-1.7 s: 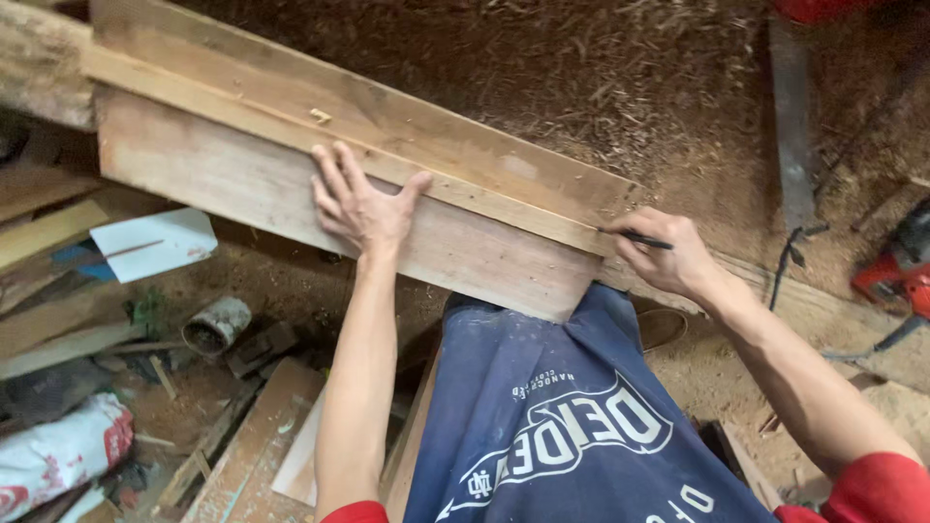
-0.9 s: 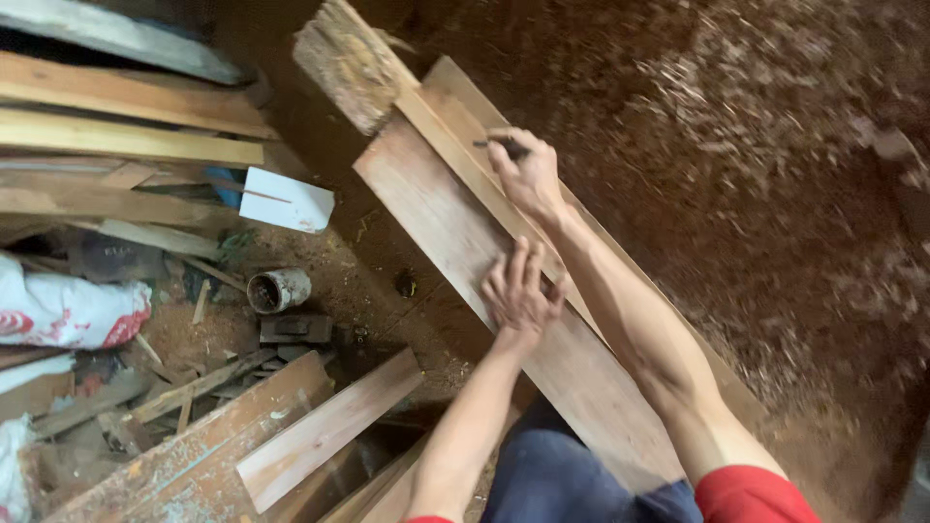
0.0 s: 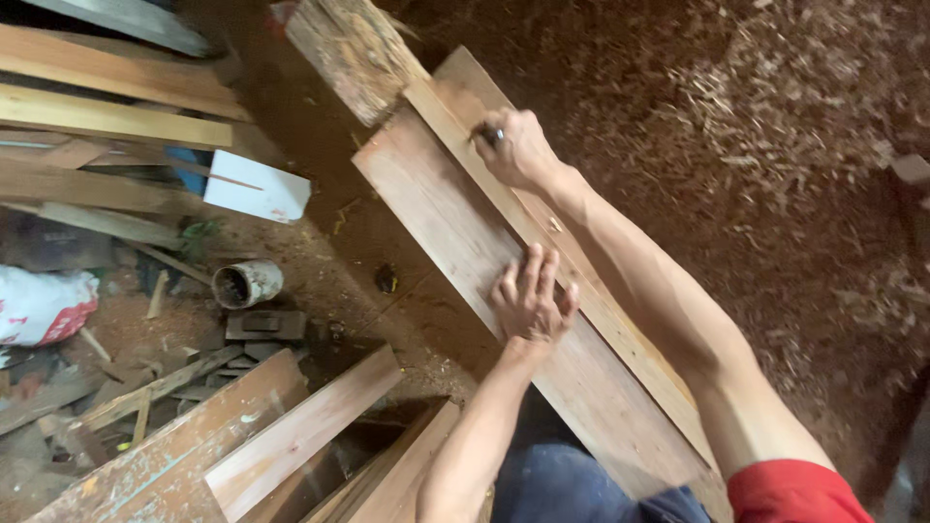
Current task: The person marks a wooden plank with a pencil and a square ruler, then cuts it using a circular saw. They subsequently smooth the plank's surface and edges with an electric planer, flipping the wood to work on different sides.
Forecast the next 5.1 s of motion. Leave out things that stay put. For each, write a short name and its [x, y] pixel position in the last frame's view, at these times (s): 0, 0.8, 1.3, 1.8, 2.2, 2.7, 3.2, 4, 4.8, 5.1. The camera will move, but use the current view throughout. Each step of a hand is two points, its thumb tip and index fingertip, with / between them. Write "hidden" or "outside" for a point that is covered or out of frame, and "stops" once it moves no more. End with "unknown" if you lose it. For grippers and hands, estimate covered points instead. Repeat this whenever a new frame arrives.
black pencil: [488, 135] [773, 496] [674, 444] hidden hidden hidden hidden hidden hidden hidden
long wooden straightedge strip: [557, 261] [533, 263] [552, 272] [856, 244] stops
wide wooden plank: [535, 276] [552, 291] [545, 284] [560, 307] [579, 305] [581, 296] [588, 311] [606, 322] [643, 343] [643, 343]
left hand: [570, 282]/[551, 251] [579, 302]/[528, 254] [566, 299]/[526, 253] [583, 400]/[529, 369] [592, 398]/[566, 373] [577, 395]/[569, 387] [581, 403]/[545, 375] [596, 427]/[560, 391] [611, 433]/[591, 425] [602, 426]/[584, 425]
right hand: [478, 137]/[474, 135] [761, 495]/[758, 481] [685, 444]/[700, 438] outside outside outside unknown

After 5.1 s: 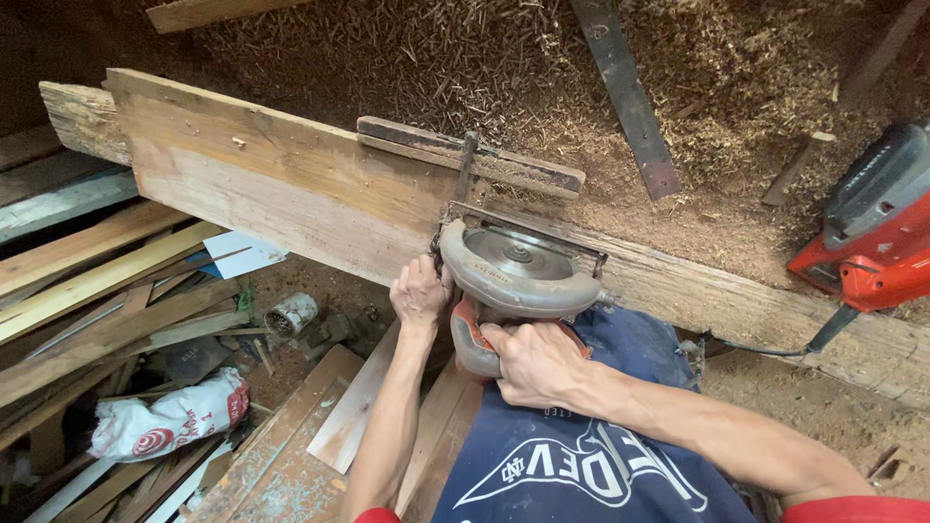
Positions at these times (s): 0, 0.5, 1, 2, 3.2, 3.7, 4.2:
left hand: [448, 262]/[429, 270] [445, 251]/[441, 267] [437, 261]/[454, 251] [494, 171]/[503, 173] [502, 172]/[508, 172] [502, 175]/[507, 173] [445, 219]/[438, 218]
right hand: [511, 369]/[486, 332] [511, 365]/[487, 329] [523, 379]/[497, 329] [524, 377]/[502, 324] [525, 373]/[505, 321] [527, 373]/[507, 322] [523, 363]/[504, 314]

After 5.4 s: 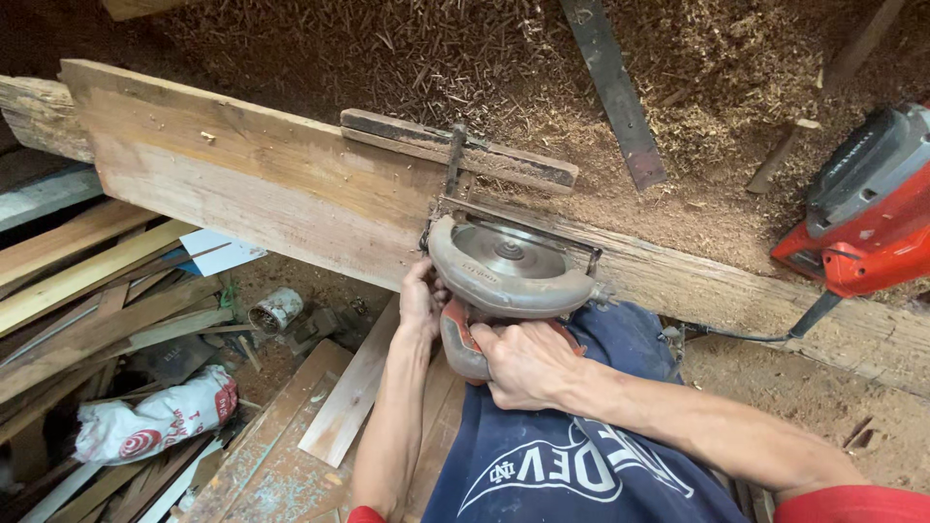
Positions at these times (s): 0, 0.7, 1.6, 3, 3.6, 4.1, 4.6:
wide wooden plank: [273, 183] [273, 183] [273, 183] [322, 207] [317, 210] [310, 209] [306, 208]
red and grey circular saw with guide fence: [506, 285] [503, 279] [503, 271] [471, 244] [452, 241] [444, 236] [445, 230]
left hand: [426, 256]/[437, 265] [433, 245]/[393, 241] [427, 244]/[403, 244] [452, 200]/[419, 181] [447, 193]/[417, 180] [433, 190]/[412, 179] [429, 189]/[408, 178]
right hand: [499, 371]/[485, 339] [506, 365]/[493, 337] [504, 357]/[487, 329] [497, 299]/[489, 276] [481, 290]/[477, 275] [472, 286]/[470, 272] [472, 280]/[471, 263]

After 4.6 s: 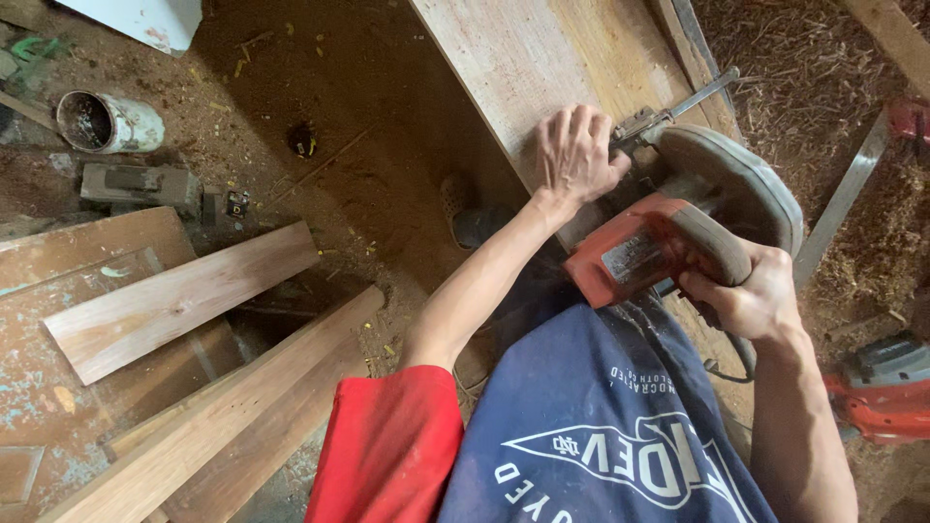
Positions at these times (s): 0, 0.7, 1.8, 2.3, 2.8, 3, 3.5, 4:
wide wooden plank: [567, 58] [549, 50] [537, 39] [548, 48] [555, 41] [556, 41] [548, 47] [526, 52]
red and grey circular saw with guide fence: [692, 218] [682, 210] [675, 193] [673, 197] [670, 192] [671, 190] [655, 190] [645, 182]
left hand: [616, 152]/[601, 122] [605, 144]/[590, 115] [601, 132]/[581, 97] [601, 136]/[581, 106] [593, 138]/[571, 108] [585, 135]/[566, 103] [577, 141]/[558, 87] [582, 139]/[561, 89]
right hand: [688, 282]/[691, 265] [679, 266]/[681, 249] [673, 247]/[674, 230] [668, 250]/[667, 217] [650, 243]/[672, 209] [653, 227]/[677, 182] [636, 217]/[654, 186] [633, 211]/[655, 181]

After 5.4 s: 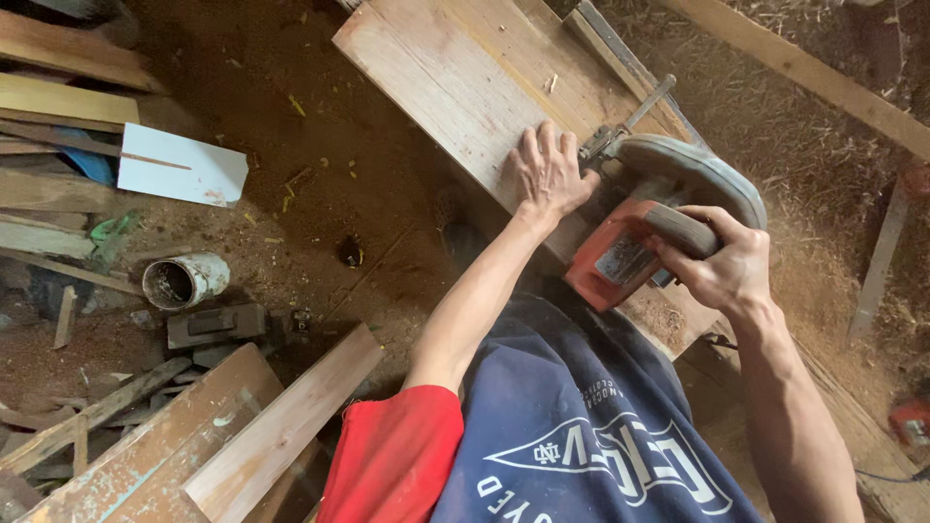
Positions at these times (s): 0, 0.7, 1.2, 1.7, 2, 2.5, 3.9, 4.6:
wide wooden plank: [555, 148] [560, 156] [572, 168] [574, 174] [575, 181] [579, 190] [594, 195] [565, 165]
red and grey circular saw with guide fence: [666, 215] [653, 203] [651, 209] [640, 206] [635, 206] [634, 203] [613, 187] [595, 162]
left hand: [588, 175]/[563, 137] [578, 164]/[561, 136] [582, 167]/[555, 133] [573, 172]/[539, 133] [569, 172]/[534, 132] [570, 172]/[533, 135] [562, 163]/[530, 133] [554, 145]/[524, 108]
right hand: [657, 244]/[677, 212] [642, 234]/[661, 201] [640, 235]/[659, 201] [633, 235]/[650, 202] [627, 235]/[644, 201] [624, 232]/[642, 199] [611, 222]/[621, 185] [595, 198]/[605, 163]

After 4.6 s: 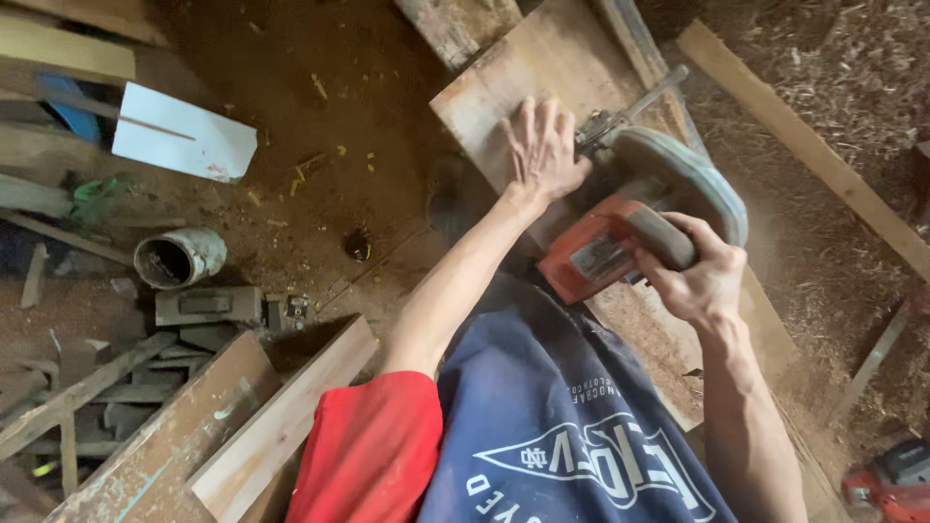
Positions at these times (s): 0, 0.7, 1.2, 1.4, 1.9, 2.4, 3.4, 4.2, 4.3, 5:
wide wooden plank: [610, 203] [628, 218] [639, 230] [641, 234] [637, 239] [647, 257] [637, 274] stops
red and grey circular saw with guide fence: [648, 215] [640, 196] [642, 196] [641, 196] [627, 184] [618, 176] [556, 176] [536, 163] [533, 155] [550, 147]
left hand: [583, 164]/[564, 116] [591, 151]/[566, 102] [592, 148]/[563, 100] [591, 150]/[560, 99] [579, 139]/[551, 91] [575, 130]/[551, 86] [493, 135]/[473, 101] [462, 85]/[433, 55] [452, 76]/[422, 48] [472, 62]/[445, 33]
right hand: [640, 251]/[656, 217] [638, 233]/[653, 201] [642, 237]/[660, 197] [640, 238]/[660, 201] [625, 226]/[640, 192] [618, 215]/[632, 178] [552, 211]/[560, 172] [570, 237]/[584, 195] [567, 239]/[582, 209] [572, 238]/[588, 207]

